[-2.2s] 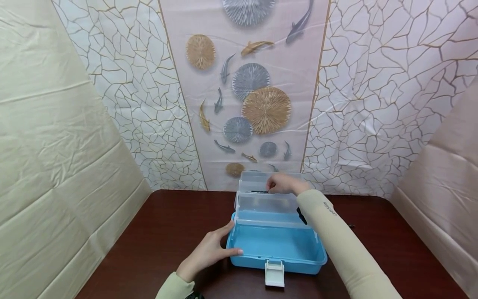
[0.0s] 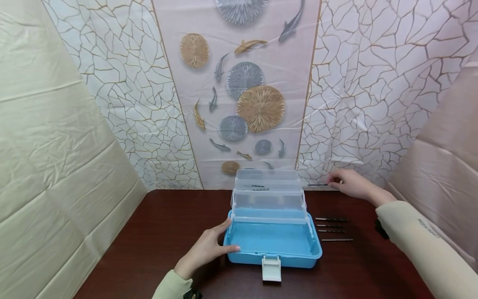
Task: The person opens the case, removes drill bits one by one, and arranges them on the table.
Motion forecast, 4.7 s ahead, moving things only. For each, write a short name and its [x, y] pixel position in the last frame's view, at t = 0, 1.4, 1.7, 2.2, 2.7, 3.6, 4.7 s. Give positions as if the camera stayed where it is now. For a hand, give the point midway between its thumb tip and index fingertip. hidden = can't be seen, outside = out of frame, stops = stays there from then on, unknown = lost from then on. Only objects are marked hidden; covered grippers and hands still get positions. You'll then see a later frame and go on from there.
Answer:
thin black drill bit: [319, 184] [336, 232] [336, 243] [334, 248] stops
right hand: [330, 184] [350, 233] [349, 240] [346, 246] stops

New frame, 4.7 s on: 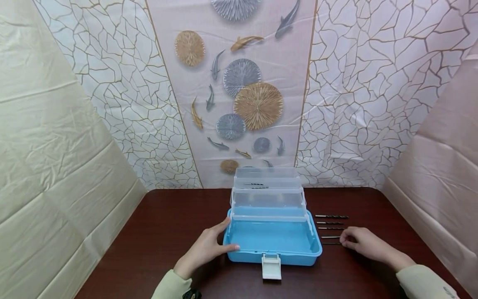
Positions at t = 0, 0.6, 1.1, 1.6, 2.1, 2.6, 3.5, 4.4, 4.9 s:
black drill bit with silver shank: [255, 184] [255, 184] [255, 184] [255, 184] [255, 184] [255, 184] [255, 182] [286, 179] [310, 182]
right hand: [345, 242] [345, 236] [327, 205] [296, 177] [273, 179] [263, 183] [259, 181] [292, 180] [315, 183]

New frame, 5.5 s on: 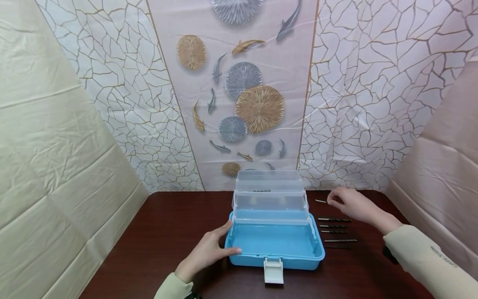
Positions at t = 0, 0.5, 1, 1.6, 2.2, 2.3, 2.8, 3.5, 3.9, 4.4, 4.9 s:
black drill bit with silver shank: [324, 202] [327, 214] [329, 227] [332, 238] [334, 250] [335, 252] [336, 256] stops
right hand: [331, 202] [333, 215] [337, 227] [340, 237] [343, 249] [343, 250] [343, 253] [344, 254] unknown

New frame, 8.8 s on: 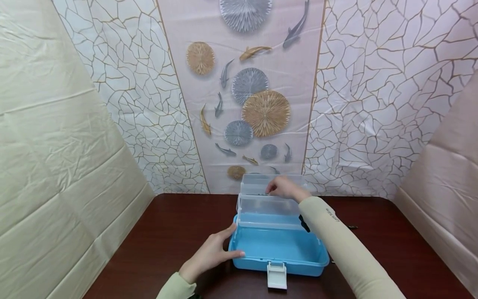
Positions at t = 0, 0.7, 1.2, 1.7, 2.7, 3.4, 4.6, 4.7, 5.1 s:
long silver drill bit: [262, 195] [262, 195] [262, 195] [265, 192] [272, 183] [302, 182] [325, 212] [327, 216] [330, 225]
right hand: [272, 193] [272, 193] [273, 193] [279, 189] [289, 181] [317, 180] [341, 211] [343, 214] [346, 225]

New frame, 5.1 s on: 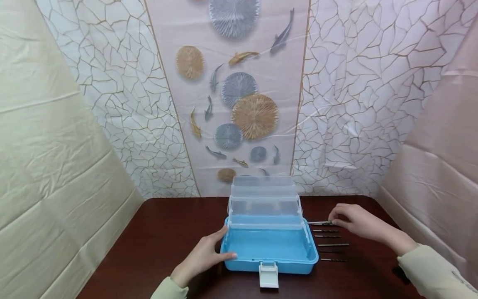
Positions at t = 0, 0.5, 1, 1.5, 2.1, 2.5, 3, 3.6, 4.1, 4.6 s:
long silver drill bit: [318, 223] [320, 237] [325, 243] [328, 244] [329, 262] [329, 265] [329, 266] [329, 265] stops
right hand: [333, 222] [334, 236] [339, 242] [342, 245] [343, 259] [343, 262] [343, 264] [344, 263] stops

